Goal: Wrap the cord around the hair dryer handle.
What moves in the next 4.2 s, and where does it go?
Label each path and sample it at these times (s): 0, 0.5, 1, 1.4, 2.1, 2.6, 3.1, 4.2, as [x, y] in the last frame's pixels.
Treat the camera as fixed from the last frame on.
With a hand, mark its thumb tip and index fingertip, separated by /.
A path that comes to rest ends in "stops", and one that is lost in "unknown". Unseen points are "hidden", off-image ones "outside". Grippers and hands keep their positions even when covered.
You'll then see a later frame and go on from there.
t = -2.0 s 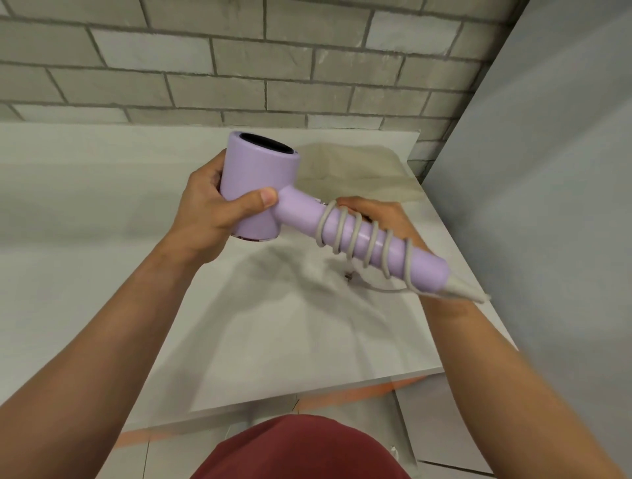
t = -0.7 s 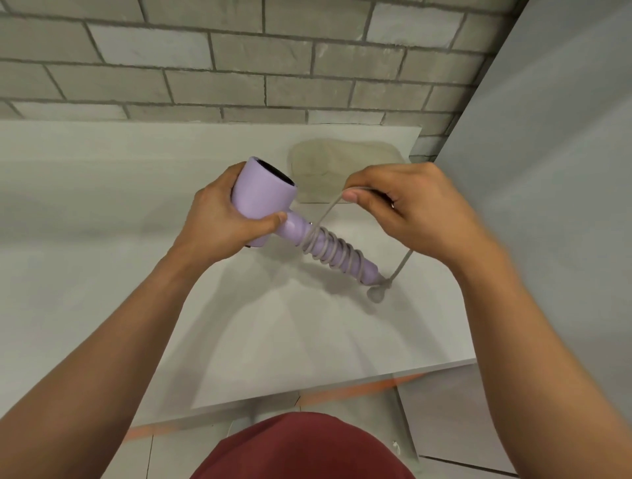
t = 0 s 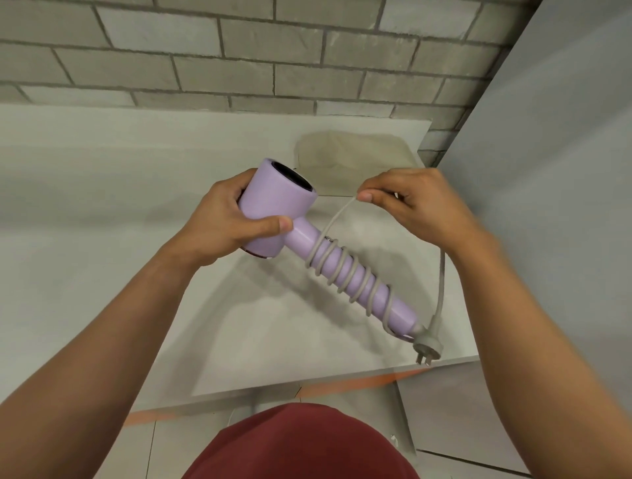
purple hair dryer with gray cord: [310, 243] [319, 237] [323, 203] [295, 178] [317, 246] [326, 249] [329, 207] [318, 249]
left hand: [287, 219]/[283, 188] [284, 205]/[291, 176] [290, 178]/[282, 157] [273, 161]/[245, 156] [306, 227]/[295, 186] [304, 223]/[302, 191] [301, 187]/[294, 172] [307, 226]/[290, 204]
right hand: [364, 190]/[361, 193] [373, 204]/[363, 194] [345, 226]/[340, 210] [309, 262]/[295, 241] [364, 183]/[362, 182] [377, 194]/[368, 187] [372, 227]/[358, 218] [332, 221]/[335, 220]

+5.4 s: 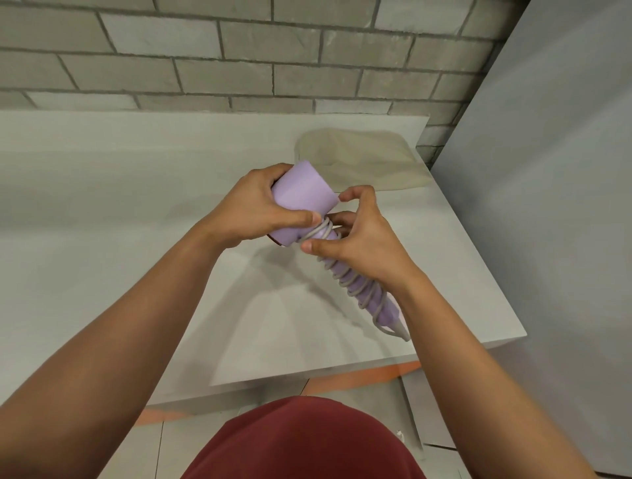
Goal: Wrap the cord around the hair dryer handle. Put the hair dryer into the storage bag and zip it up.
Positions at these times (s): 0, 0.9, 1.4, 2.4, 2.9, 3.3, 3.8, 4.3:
purple hair dryer with gray cord: [322, 235] [301, 236] [276, 242] [260, 236] [269, 232] [284, 223] stops
beige zippered storage bag: [362, 159] [362, 159] [362, 159] [362, 159] [362, 159] [361, 157] [359, 168] [375, 188]
left hand: [317, 219]/[307, 186] [274, 232]/[280, 231] [262, 247]/[260, 241] [248, 244]/[241, 248] [287, 196]/[288, 191] [321, 171]/[319, 162] [307, 197]/[304, 180] [325, 213]/[318, 191]
right hand: [302, 246]/[337, 201] [292, 230]/[316, 211] [273, 235]/[306, 215] [265, 237]/[276, 223] [340, 207]/[342, 200] [413, 169]/[412, 165] [420, 191]/[416, 182] [465, 224]/[463, 218]

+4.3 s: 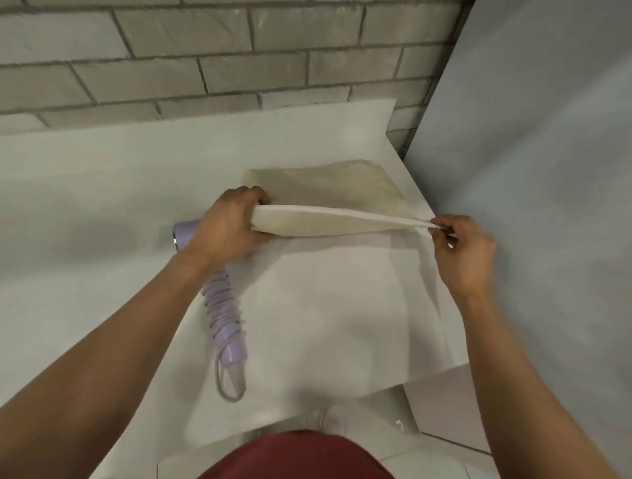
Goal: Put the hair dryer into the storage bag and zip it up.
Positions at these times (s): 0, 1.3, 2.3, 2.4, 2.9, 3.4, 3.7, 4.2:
beige zippered storage bag: [331, 200] [351, 290] [342, 272] [343, 271] [330, 249] [333, 246] [335, 244] [333, 264]
left hand: [275, 236]/[263, 211] [258, 306]/[241, 280] [267, 294]/[267, 293] [272, 292]/[272, 293] [255, 240]/[255, 247] [235, 238]/[242, 239] [231, 236]/[239, 238] [252, 247]/[256, 251]
right hand: [437, 231]/[435, 223] [247, 291]/[256, 300] [307, 299]/[308, 311] [312, 300]/[312, 314] [382, 292]/[386, 309] [436, 298]/[440, 315] [470, 303]/[471, 318] [381, 312]/[388, 288]

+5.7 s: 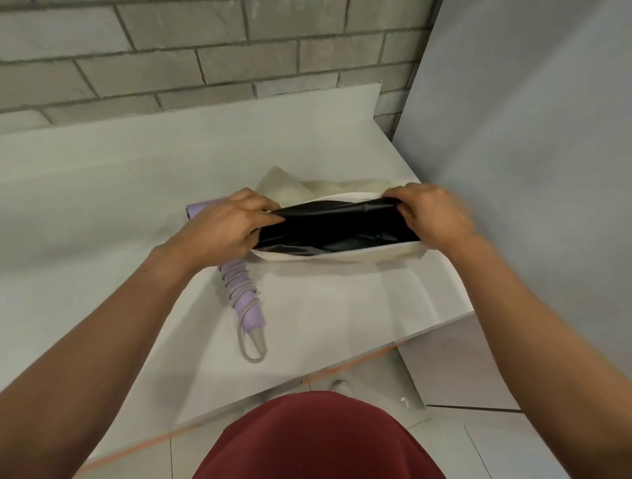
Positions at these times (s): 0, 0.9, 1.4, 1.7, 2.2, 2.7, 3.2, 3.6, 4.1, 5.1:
purple hair dryer with gray cord: [233, 271] [233, 271] [214, 253] [228, 275] [301, 259] [330, 239] [315, 248] [308, 242] [303, 241] [267, 222]
beige zippered storage bag: [336, 217] [327, 214] [315, 216] [309, 209] [312, 199] [311, 212] [312, 224] [311, 220] [303, 217] [307, 211]
left hand: [251, 233]/[281, 223] [265, 217]/[280, 179] [251, 208]/[267, 169] [242, 197]/[259, 159] [246, 224]/[258, 175] [246, 279]/[264, 232] [253, 285]/[267, 237] [260, 284]/[273, 235] [239, 274]/[253, 224] [244, 258]/[244, 204]
right hand: [402, 202]/[386, 195] [246, 285]/[247, 275] [212, 272]/[222, 244] [229, 302]/[240, 270] [295, 268]/[300, 269] [336, 218]/[348, 218] [322, 235]/[343, 233] [300, 265]/[300, 244] [296, 265]/[289, 244] [269, 240]/[278, 216]

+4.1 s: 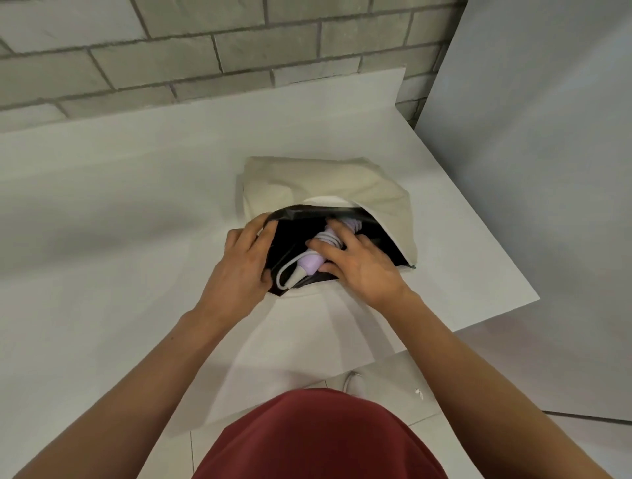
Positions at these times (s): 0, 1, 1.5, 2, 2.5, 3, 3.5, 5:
purple hair dryer with gray cord: [328, 240] [289, 219] [299, 220] [299, 220] hidden hidden hidden hidden
beige zippered storage bag: [328, 215] [332, 209] [333, 216] [326, 219] [328, 217] [331, 235] [325, 241] [329, 227]
left hand: [262, 274]/[276, 223] [267, 258]/[267, 201] [259, 247]/[262, 198] [258, 241]/[260, 205] [228, 237]/[219, 219] [295, 243]/[286, 234] [428, 258]/[412, 265] [299, 258]/[301, 262]
right hand: [319, 264]/[311, 242] [291, 238]/[299, 213] [438, 281]/[419, 247] [422, 257]/[412, 239] [447, 241]/[438, 228] [431, 250]/[426, 239] [429, 257]/[427, 246] [355, 270]/[352, 236]

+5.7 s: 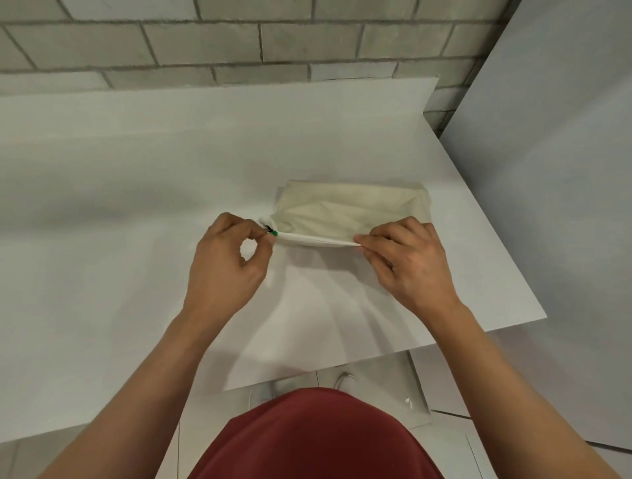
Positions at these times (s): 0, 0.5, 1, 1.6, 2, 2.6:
beige zippered storage bag: [348, 215] [344, 218] [357, 234] [353, 224] [363, 175] [357, 118]
left hand: [265, 237]/[268, 242] [248, 227]/[249, 238] [252, 215]/[250, 232] [319, 254]/[319, 226] [336, 194]/[334, 178] [341, 141]/[336, 123]
right hand: [370, 241]/[364, 235] [393, 258]/[375, 239] [455, 256]/[447, 243] [412, 253]/[425, 224] [414, 196]/[428, 172] [405, 127]/[417, 107]

